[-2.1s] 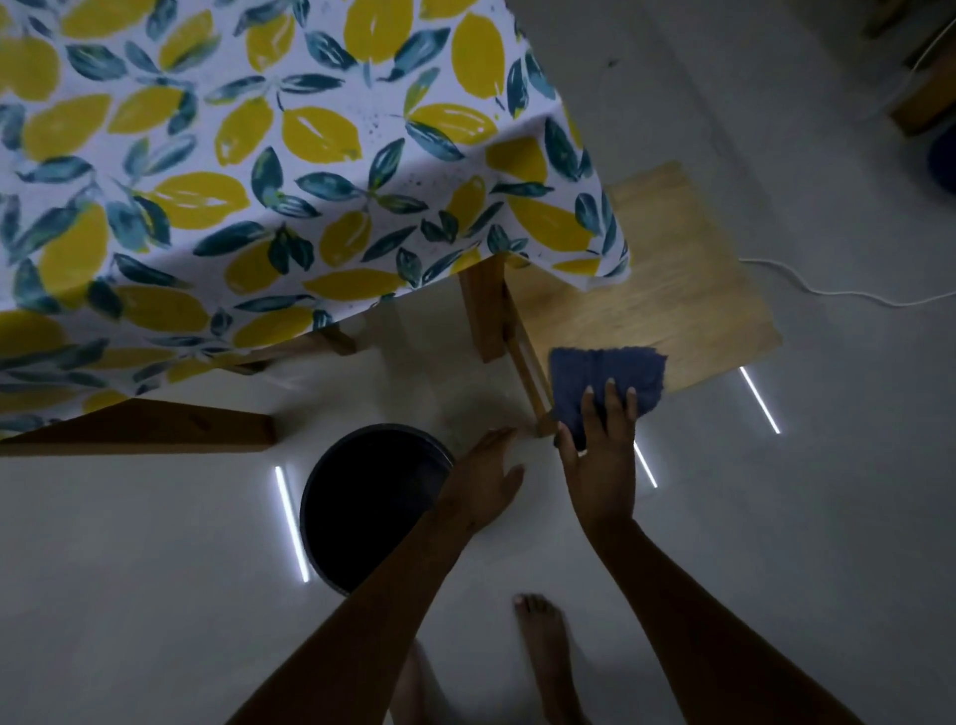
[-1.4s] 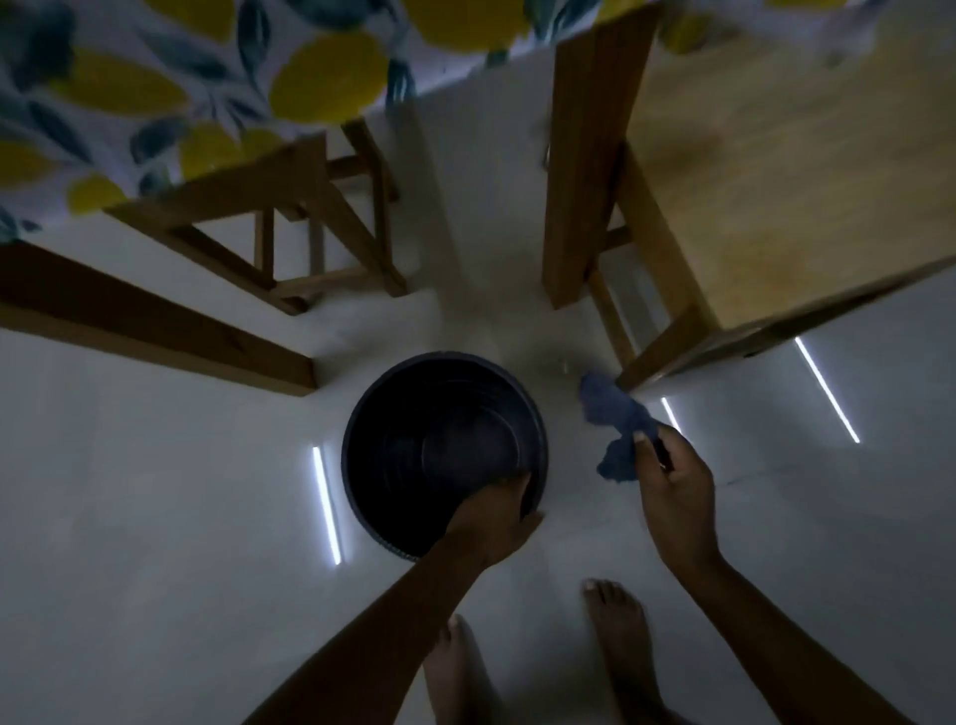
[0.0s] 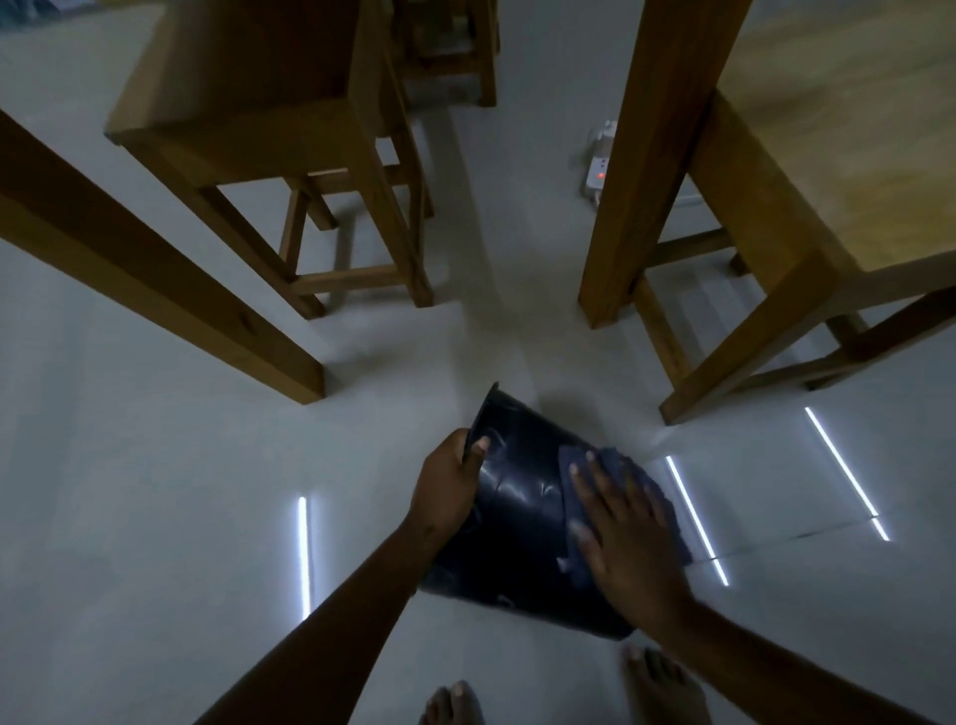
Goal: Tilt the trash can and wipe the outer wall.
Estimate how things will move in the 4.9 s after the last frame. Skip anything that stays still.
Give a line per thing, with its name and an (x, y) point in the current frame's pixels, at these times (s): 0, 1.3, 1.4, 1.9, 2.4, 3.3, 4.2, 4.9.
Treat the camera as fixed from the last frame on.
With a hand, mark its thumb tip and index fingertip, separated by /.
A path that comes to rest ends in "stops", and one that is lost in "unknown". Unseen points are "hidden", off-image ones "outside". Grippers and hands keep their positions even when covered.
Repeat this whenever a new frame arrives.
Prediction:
blue rag: (615, 505) (571, 467) (602, 490) (582, 503) (575, 476) (600, 481) (599, 512) (606, 490)
black plastic trash can: (526, 516) (528, 525) (534, 517) (528, 517) (537, 515) (543, 508) stops
left hand: (482, 436)/(488, 443) (497, 431)/(495, 424) (499, 428)/(497, 422) (505, 424)/(501, 417) (505, 418)/(502, 415) (486, 461)/(484, 435) (507, 427)/(503, 421) (518, 418)/(511, 410)
right hand: (571, 515)/(577, 465) (560, 473)/(565, 427) (573, 498)/(583, 450) (538, 529)/(537, 471) (546, 491)/(541, 440) (572, 494)/(578, 446) (564, 532)/(556, 479) (591, 505)/(594, 455)

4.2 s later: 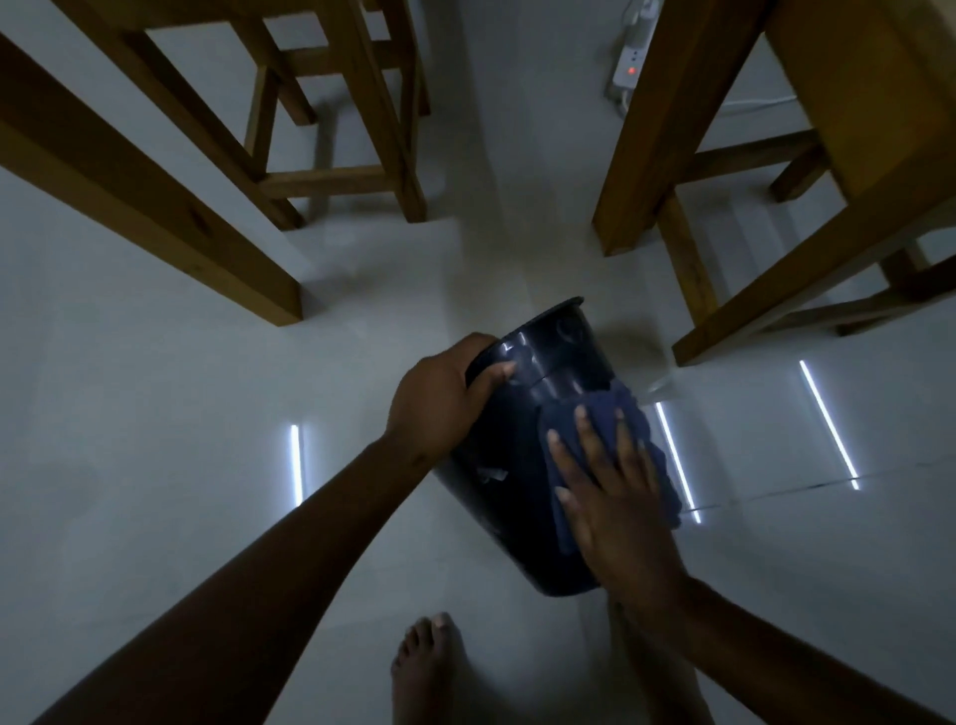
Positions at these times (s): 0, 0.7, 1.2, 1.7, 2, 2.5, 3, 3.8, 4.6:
blue rag: (608, 456) (616, 432) (605, 449) (575, 446) (616, 454) (597, 451) (616, 429) (593, 424) (614, 423)
left hand: (506, 355)/(501, 348) (520, 346)/(511, 337) (497, 353)/(484, 370) (517, 344)/(511, 354) (497, 371)/(490, 381) (526, 351)/(515, 361) (498, 368)/(493, 382) (524, 342)/(507, 368) (521, 343)/(513, 357)
right hand: (564, 476)/(559, 417) (597, 447)/(603, 392) (566, 475)/(568, 413) (534, 486)/(517, 429) (579, 475)/(574, 418) (551, 477)/(540, 417) (563, 437)/(553, 383) (571, 441)/(565, 386) (601, 426)/(603, 375)

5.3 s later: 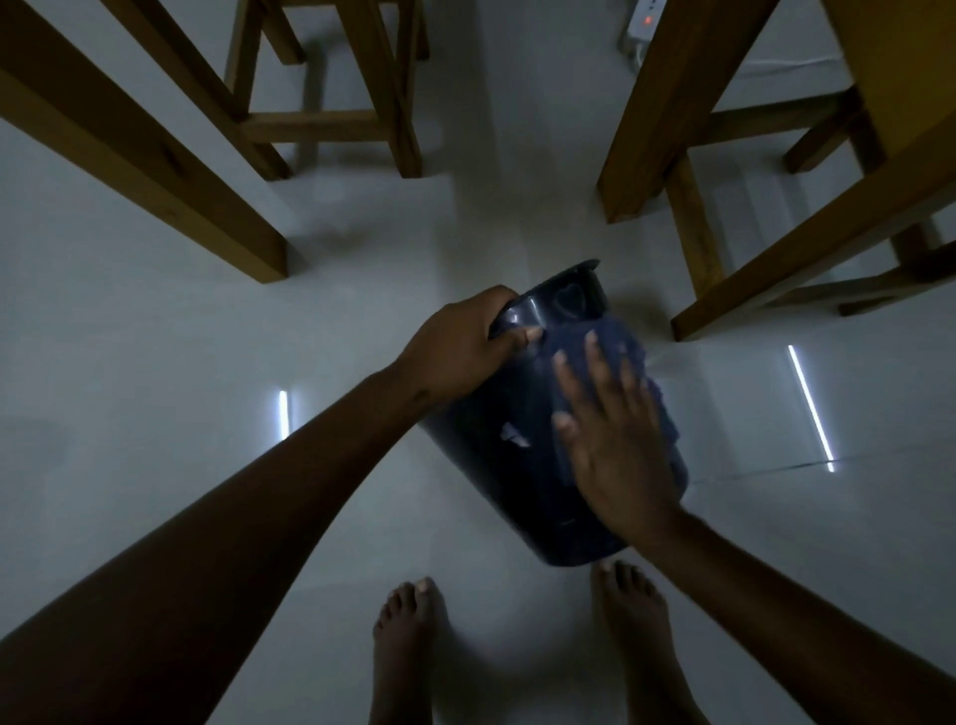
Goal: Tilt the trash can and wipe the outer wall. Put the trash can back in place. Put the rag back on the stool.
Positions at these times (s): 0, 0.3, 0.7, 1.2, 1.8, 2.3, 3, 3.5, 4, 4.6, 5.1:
blue rag: (609, 396) (584, 423) (587, 411) (629, 384) (594, 434) (568, 413) (600, 379) (598, 392) (663, 378) (690, 402) hidden
black plastic trash can: (545, 416) (543, 419) (548, 416) (563, 406) (552, 412) (544, 418) (532, 425) (552, 404) (525, 324) (501, 312) (609, 348)
left hand: (526, 328)/(513, 329) (521, 319)/(507, 333) (533, 305)/(518, 322) (509, 318)/(497, 342) (524, 304)/(509, 335) (524, 303)/(507, 332) (505, 312)/(488, 345) (499, 326)/(485, 345) (549, 362)/(542, 348) (561, 472)/(549, 419) outside/(949, 177)
right hand: (565, 403)/(572, 342) (535, 469)/(529, 407) (541, 470)/(523, 413) (587, 401)/(590, 344) (541, 489)/(524, 431) (527, 484)/(501, 427) (582, 389)/(595, 334) (558, 424)/(563, 363) (678, 375)/(682, 319) (713, 408)/(727, 341) unknown

